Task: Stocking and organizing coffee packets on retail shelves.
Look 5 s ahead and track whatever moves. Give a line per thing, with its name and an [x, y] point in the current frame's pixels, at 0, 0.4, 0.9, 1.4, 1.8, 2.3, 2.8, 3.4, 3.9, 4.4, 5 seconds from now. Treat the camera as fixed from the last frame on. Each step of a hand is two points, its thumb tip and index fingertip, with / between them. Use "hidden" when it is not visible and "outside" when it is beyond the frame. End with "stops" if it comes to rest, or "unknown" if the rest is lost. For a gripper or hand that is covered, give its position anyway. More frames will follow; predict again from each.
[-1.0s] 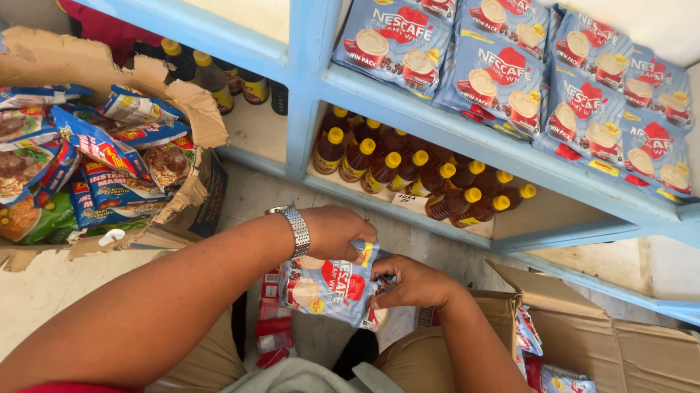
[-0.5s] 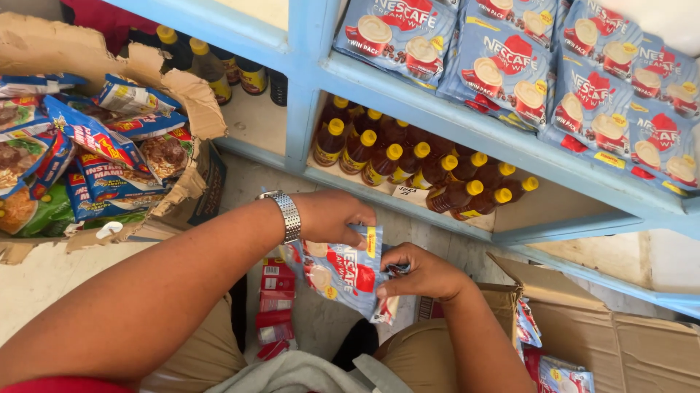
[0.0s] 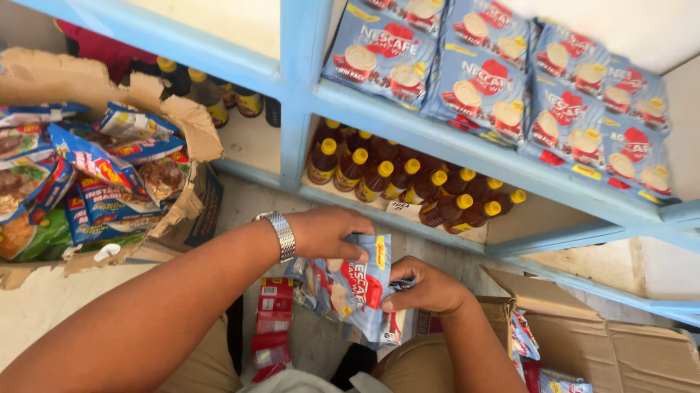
blue Nescafe two-packet strip: [348, 282] [385, 245] [368, 291] [360, 292] [350, 285] [342, 276] [337, 269] [334, 255] [331, 229] [365, 220] [409, 242]
long blue Nescafe packet strip: [394, 322] [354, 296] [400, 330] [415, 312] [406, 306] [396, 298] [387, 302] [374, 305] [338, 306] stops
left hand: [362, 261]/[365, 246] [364, 244]/[382, 210] [356, 291]/[389, 236] [360, 286]/[371, 273] [352, 274]/[363, 258] [349, 264]/[350, 249] [343, 260]/[346, 244] [337, 245]/[345, 227] [337, 220]/[347, 203] [366, 217]/[370, 197] [420, 218]/[434, 197]
right hand: [386, 309]/[375, 299] [398, 270]/[389, 255] [394, 322]/[381, 310] [403, 300]/[391, 289] [401, 293]/[390, 278] [403, 284]/[398, 267] [397, 282]/[390, 276] [403, 276]/[397, 270] [437, 350]/[437, 352] outside [413, 282]/[429, 250]

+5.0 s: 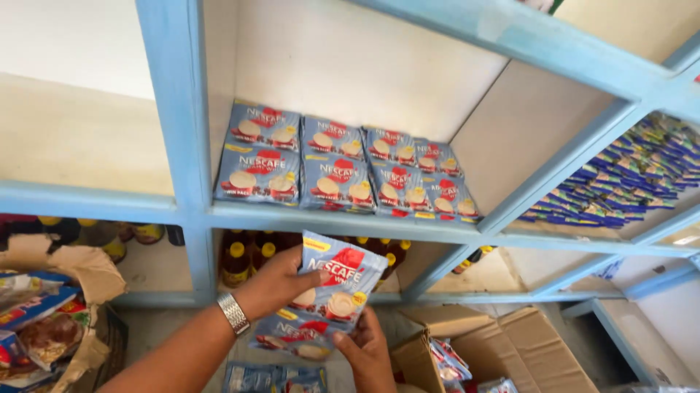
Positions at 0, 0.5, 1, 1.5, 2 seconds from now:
blue Nescafe two-packet strip: [323, 300] [339, 317] [387, 279] [387, 245] [432, 151]
left hand: [323, 276]/[330, 258] [327, 291]/[333, 269] [333, 320]/[347, 301] [348, 291]/[359, 277] [399, 209]/[395, 183]
right hand: [337, 334]/[344, 303] [363, 315]/[358, 296] [414, 289]/[419, 270] [425, 235]/[424, 236] [460, 131]/[461, 132]

